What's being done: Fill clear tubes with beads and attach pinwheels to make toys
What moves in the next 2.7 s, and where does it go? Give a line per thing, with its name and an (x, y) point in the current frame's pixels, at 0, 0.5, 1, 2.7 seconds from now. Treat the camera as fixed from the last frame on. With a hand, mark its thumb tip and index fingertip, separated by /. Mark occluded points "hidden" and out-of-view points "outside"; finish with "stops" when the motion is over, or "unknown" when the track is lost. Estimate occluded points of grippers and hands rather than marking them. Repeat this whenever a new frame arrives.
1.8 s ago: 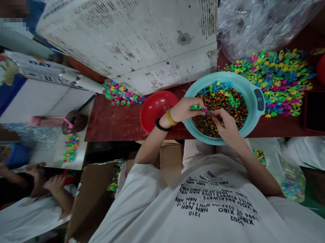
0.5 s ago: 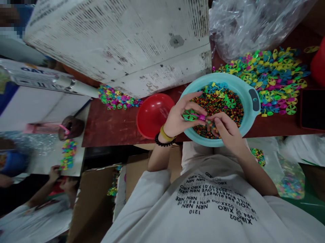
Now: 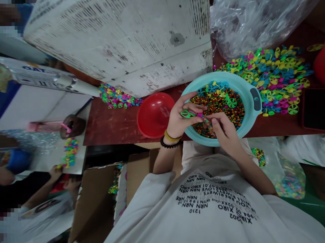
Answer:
bead tube toy with green and magenta pinwheel: (197, 116) (192, 116) (202, 112) (181, 118)
left hand: (200, 124)/(196, 94) (199, 125)/(189, 97) (199, 121)/(206, 114) (181, 125)/(186, 122)
right hand: (211, 120)/(206, 120) (207, 124)/(203, 122) (212, 120)/(208, 119) (224, 110)/(216, 113)

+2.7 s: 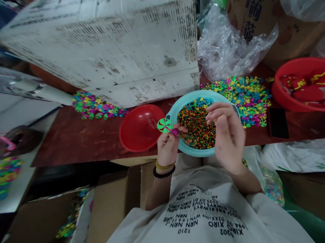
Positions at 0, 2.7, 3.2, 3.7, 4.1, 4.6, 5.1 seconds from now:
clear plastic tube: hidden hidden hidden (101, 132) (137, 129) (168, 126) (193, 124)
clear plastic tube: hidden hidden hidden (135, 119) (157, 117) (180, 115) (201, 114)
left hand: (173, 135)/(177, 133) (148, 126)/(153, 126) (136, 128)/(138, 129) (95, 130)/(106, 124) (185, 125)/(187, 127) unknown
right hand: (212, 121)/(205, 124) (145, 124)/(147, 123) (141, 125)/(146, 120) (144, 125)/(140, 128) (221, 125)/(221, 124) (192, 123)/(194, 121) (201, 119)/(201, 121)

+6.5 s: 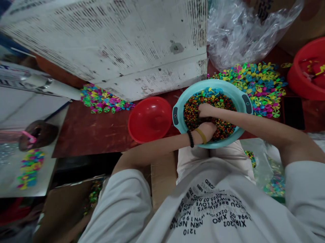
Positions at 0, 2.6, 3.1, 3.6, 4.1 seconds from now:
clear plastic tube: hidden hidden (198, 113) (207, 121) (208, 120)
clear plastic tube: hidden hidden (208, 107) (212, 123) (215, 118)
left hand: (212, 129)/(213, 131) (214, 126)/(216, 124) (199, 111)/(199, 109) (206, 123)/(206, 120) (209, 120)/(210, 119)
right hand: (202, 118)/(201, 117) (195, 112)/(195, 111) (206, 108)/(202, 106) (207, 126)/(205, 120) (209, 124)/(213, 116)

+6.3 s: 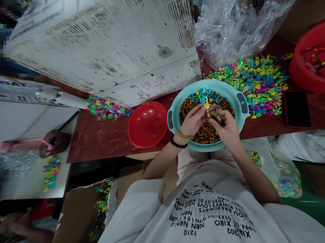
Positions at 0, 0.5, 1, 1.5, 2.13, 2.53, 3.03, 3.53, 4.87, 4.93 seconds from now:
clear plastic tube: (209, 116) (212, 114) (209, 118) (203, 119) (203, 117) (204, 118) (201, 122) (203, 125) (168, 174) (165, 178)
clear plastic tube: (219, 118) (220, 119) (217, 122) (214, 121) (214, 119) (214, 120) (212, 125) (212, 128) (204, 162) (203, 159)
blue pinwheel with yellow cap: (205, 102) (201, 106) (197, 108) (194, 106) (194, 104) (196, 106) (188, 113) (190, 114) (176, 181) (173, 185)
left hand: (209, 107)/(210, 107) (207, 110)/(206, 108) (203, 110)/(208, 111) (193, 111)/(197, 109) (168, 180)/(179, 149) unknown
right hand: (209, 120)/(214, 117) (209, 119)/(215, 117) (210, 122)/(210, 119) (201, 122)/(208, 120) (203, 119)/(210, 119) (203, 121)/(211, 120) (199, 126)/(208, 124) (201, 128)/(207, 128) (190, 181)/(204, 170) (190, 179)/(203, 168)

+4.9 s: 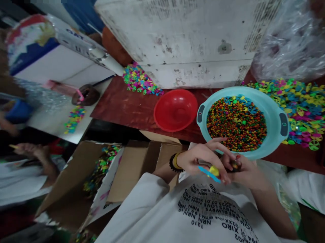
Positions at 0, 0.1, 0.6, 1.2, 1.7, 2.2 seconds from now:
clear plastic tube: (203, 163) (199, 165) (146, 156) hidden hidden hidden
clear plastic tube: (234, 165) (234, 163) (254, 141) (249, 138) (244, 135) (240, 124)
blue pinwheel with yellow cap: (211, 173) (206, 175) (137, 152) hidden hidden hidden
left hand: (216, 183)/(220, 178) (209, 181)/(218, 176) (135, 152)/(140, 153) (158, 121)/(161, 115) (242, 106)/(243, 110) (240, 111)/(238, 111)
right hand: (218, 178)/(230, 173) (216, 176)/(228, 170) (235, 141)/(249, 144) (235, 135)/(245, 140) (235, 130)/(240, 136) (237, 125)/(230, 127)

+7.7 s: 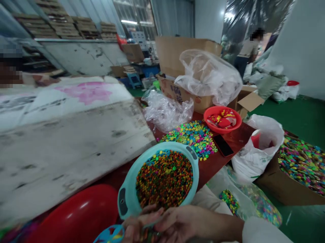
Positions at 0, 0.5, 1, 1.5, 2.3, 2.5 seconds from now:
small red plastic bowl: (76, 217) (76, 217) (76, 217) outside outside outside

